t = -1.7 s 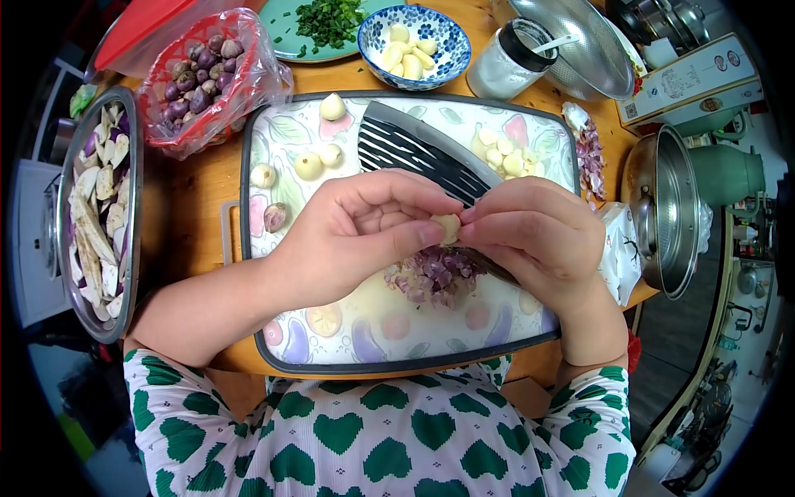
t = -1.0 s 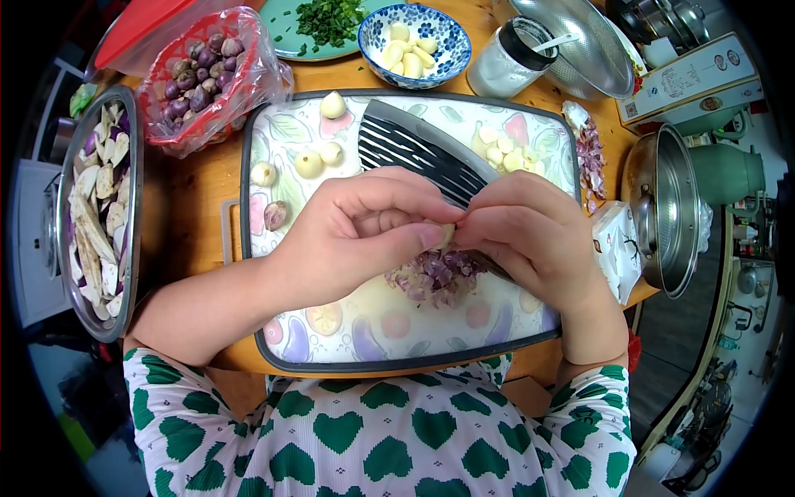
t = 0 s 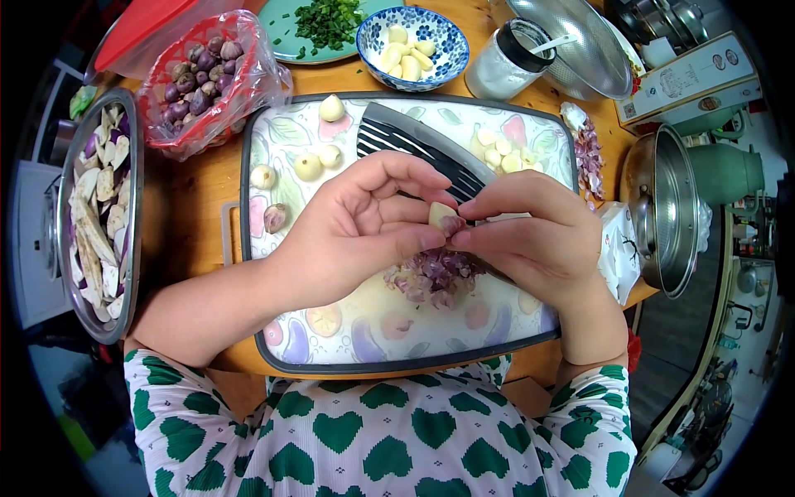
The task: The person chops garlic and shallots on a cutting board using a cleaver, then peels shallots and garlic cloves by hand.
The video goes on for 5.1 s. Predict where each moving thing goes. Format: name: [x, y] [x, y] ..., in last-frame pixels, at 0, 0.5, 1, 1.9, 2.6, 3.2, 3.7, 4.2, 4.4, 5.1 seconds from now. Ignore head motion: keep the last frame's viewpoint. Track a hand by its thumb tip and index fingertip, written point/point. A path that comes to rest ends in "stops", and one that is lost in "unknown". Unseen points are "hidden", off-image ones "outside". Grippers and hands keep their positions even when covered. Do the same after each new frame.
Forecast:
black striped cleaver with wooden handle: [435, 157] [435, 157] [435, 157] [435, 157] [435, 157] [435, 157] [435, 157] [435, 157] [435, 157] [448, 203]
round pale garlic clove: [443, 219] [445, 230] [443, 214] [440, 230] [442, 241] [450, 241] [424, 207] [425, 213] [415, 216] [315, 282]
left hand: [420, 239]/[439, 180] [428, 248]/[438, 195] [424, 219]/[440, 192] [424, 260]/[437, 211] [436, 259]/[410, 254] [430, 258]/[403, 245] [398, 229]/[392, 171] [411, 249]/[389, 184] [417, 248]/[391, 186] [320, 297]/[303, 276]
right hand: [465, 249]/[462, 230] [471, 259]/[465, 243] [465, 253]/[468, 234] [469, 241]/[467, 219] [455, 265]/[478, 252] [468, 248]/[488, 239] [456, 269]/[430, 250] [458, 278]/[444, 260] [462, 265]/[454, 255] [511, 296]/[500, 237]

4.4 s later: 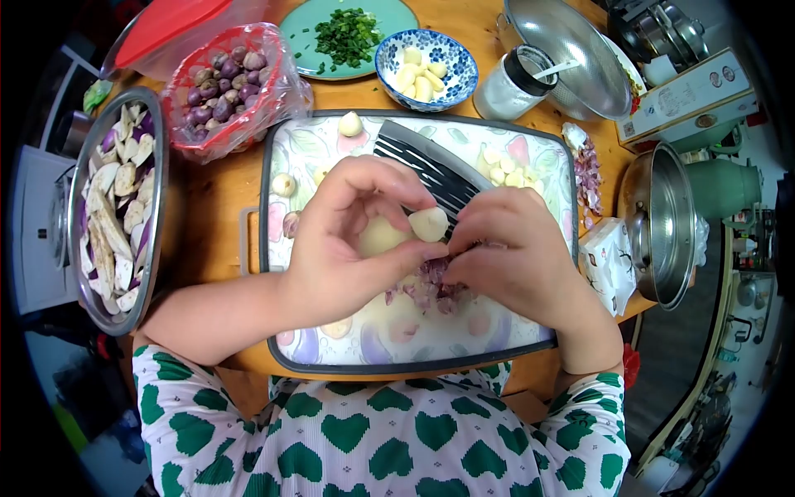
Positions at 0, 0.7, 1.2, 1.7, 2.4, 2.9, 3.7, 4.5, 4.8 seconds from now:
black striped cleaver with wooden handle: [441, 173] [455, 211] [480, 220] [437, 255] [394, 327] [381, 319] [501, 245] [487, 254] [455, 257]
round pale garlic clove: [429, 224] [332, 282] [335, 298] [340, 302] [339, 306] [338, 309] [280, 293] [300, 291] [307, 290]
left hand: [427, 253]/[408, 197] [335, 297]/[320, 276] [337, 309]/[333, 295] [341, 315]/[335, 307] [336, 317]/[328, 313] [337, 319]/[326, 318] [379, 383]/[382, 370] [338, 317]/[340, 287] [297, 313]/[296, 291]
right hand: [466, 271]/[459, 262] [510, 302]/[501, 246] [533, 285]/[547, 210] [510, 337]/[504, 302] [478, 382]/[460, 347] [442, 372]/[431, 338] [530, 332]/[529, 294] [527, 329]/[532, 306] [503, 327]/[507, 308]

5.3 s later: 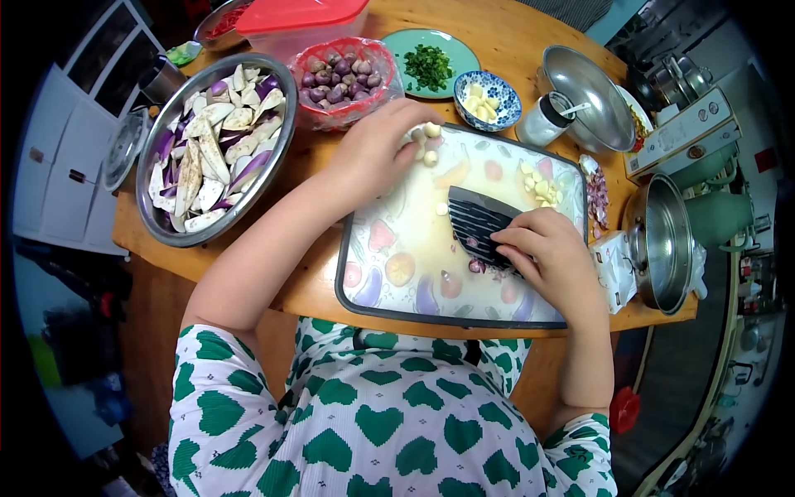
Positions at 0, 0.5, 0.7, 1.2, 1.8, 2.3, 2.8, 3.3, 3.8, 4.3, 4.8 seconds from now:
black striped cleaver with wooden handle: [488, 226] [506, 242] stops
small round garlic clove: [391, 184] [399, 181] [481, 182] [515, 199] [511, 192] [514, 200] [511, 195] [509, 194] [510, 199] stops
left hand: [414, 148]/[432, 123] [399, 196]/[404, 171] [482, 193]/[489, 167] [501, 212]/[515, 179] [507, 206]/[520, 173] [508, 208]/[518, 181] [502, 198]/[518, 175] [501, 201]/[522, 177] [507, 207]/[518, 178] [507, 204]/[504, 179] [507, 208]/[503, 189]
right hand: [507, 250]/[507, 239] [504, 228]/[493, 204] [514, 205]/[509, 170] [526, 207]/[534, 180] [528, 200]/[528, 182] [529, 202]/[537, 191] [526, 191]/[526, 180] [527, 194]/[523, 181] [524, 198]/[528, 191] [526, 194]/[526, 182] [522, 204]/[526, 193]

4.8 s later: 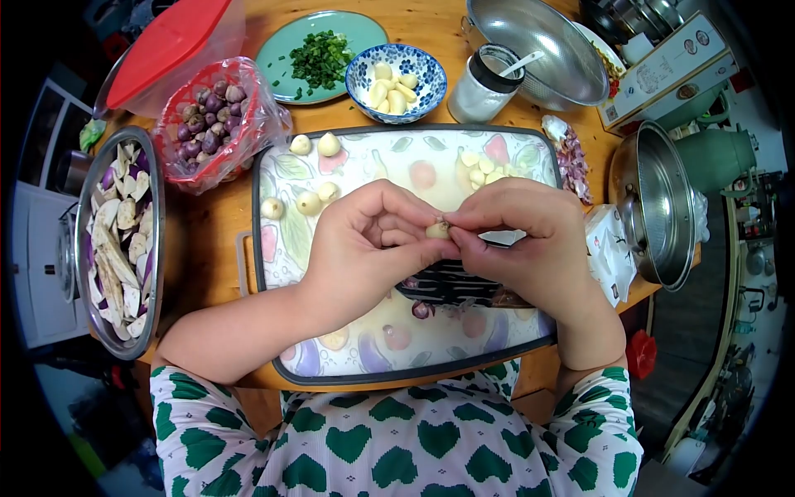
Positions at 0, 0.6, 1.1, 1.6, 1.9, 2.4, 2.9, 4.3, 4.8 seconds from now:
small round garlic clove: [439, 230] [445, 230] [446, 223] [438, 226] [442, 232] [432, 203] [438, 219] [429, 216] [565, 199]
left hand: [437, 246]/[425, 221] [436, 246]/[438, 215] [433, 242]/[431, 199] [434, 246]/[430, 208] [438, 254]/[443, 211] [416, 214]/[426, 182] [425, 232]/[435, 200] [425, 234]/[420, 204] [566, 202]/[559, 191]
right hand: [457, 237]/[459, 221] [460, 233]/[466, 218] [465, 220]/[460, 199] [459, 232]/[454, 211] [460, 232]/[461, 211] [476, 231]/[477, 210] [469, 241]/[475, 228] [585, 173]/[586, 169] [609, 170]/[597, 165]

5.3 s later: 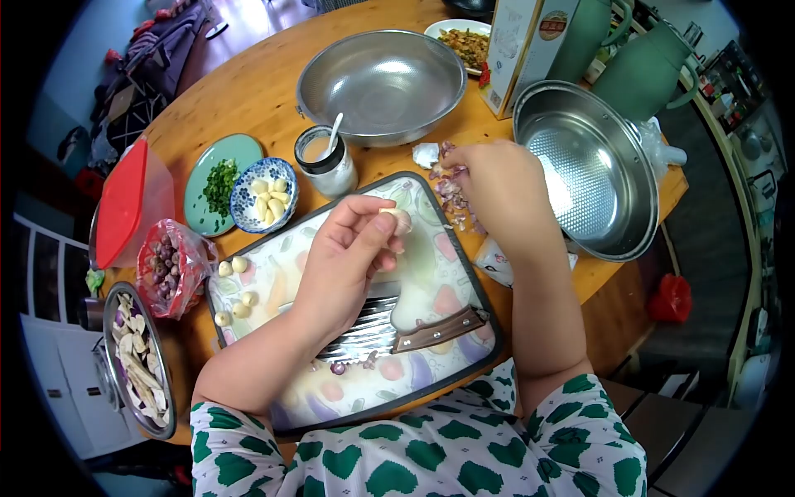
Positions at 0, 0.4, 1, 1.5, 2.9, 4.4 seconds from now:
small round garlic clove: [395, 221] [373, 215] [383, 220] [375, 218] [378, 221] [381, 213]
left hand: [384, 218]/[389, 207] [365, 221]/[376, 205] [363, 216]/[380, 207] [345, 208]/[365, 196] [379, 232]/[371, 214] [356, 208]/[390, 195]
right hand: [467, 166]/[459, 160] [389, 241]/[379, 207] [392, 237]/[405, 215] [391, 233]/[399, 216] [392, 223]/[395, 210] [393, 215]/[385, 194]

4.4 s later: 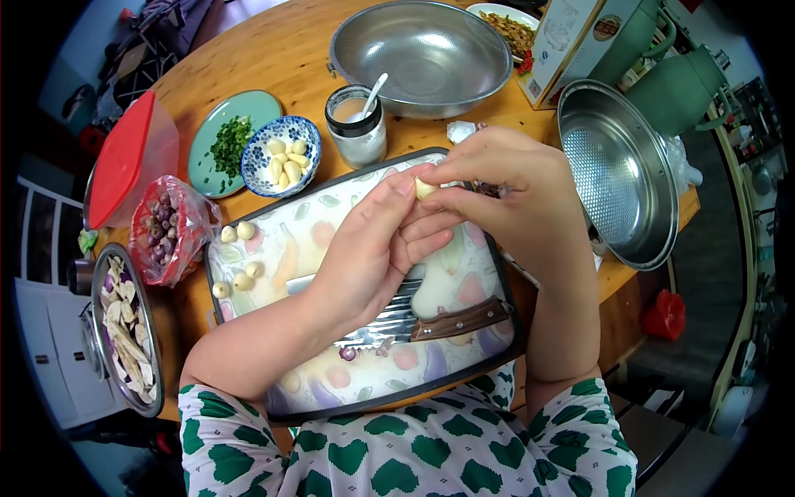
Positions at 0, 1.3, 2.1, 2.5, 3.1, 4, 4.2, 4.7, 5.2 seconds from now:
black striped cleaver with wooden handle: [388, 317] [388, 317] [369, 265] [403, 286] [440, 301] [549, 175] [548, 167] [563, 158] [430, 221]
small round garlic clove: [426, 188] [262, 253] [273, 341] stops
pile of purple peels: [353, 352] [353, 352] [353, 352] [353, 352] [356, 335] [508, 176] [512, 177] [500, 187] [500, 187]
left hand: [399, 178]/[433, 169] [270, 271]/[253, 245] [272, 356]/[269, 341] [305, 375]/[278, 331] [352, 366]/[315, 299] [508, 201]/[517, 148] [506, 183]/[513, 133] [513, 176]/[497, 139] [301, 259]/[317, 242]
right hand: [445, 190]/[438, 166] [448, 303]/[433, 270] [426, 327]/[420, 298] [458, 343]/[461, 313] [492, 344]/[492, 340] [576, 254]/[580, 229] [575, 241]/[582, 217] [591, 241]/[590, 208] [467, 302]/[467, 275]

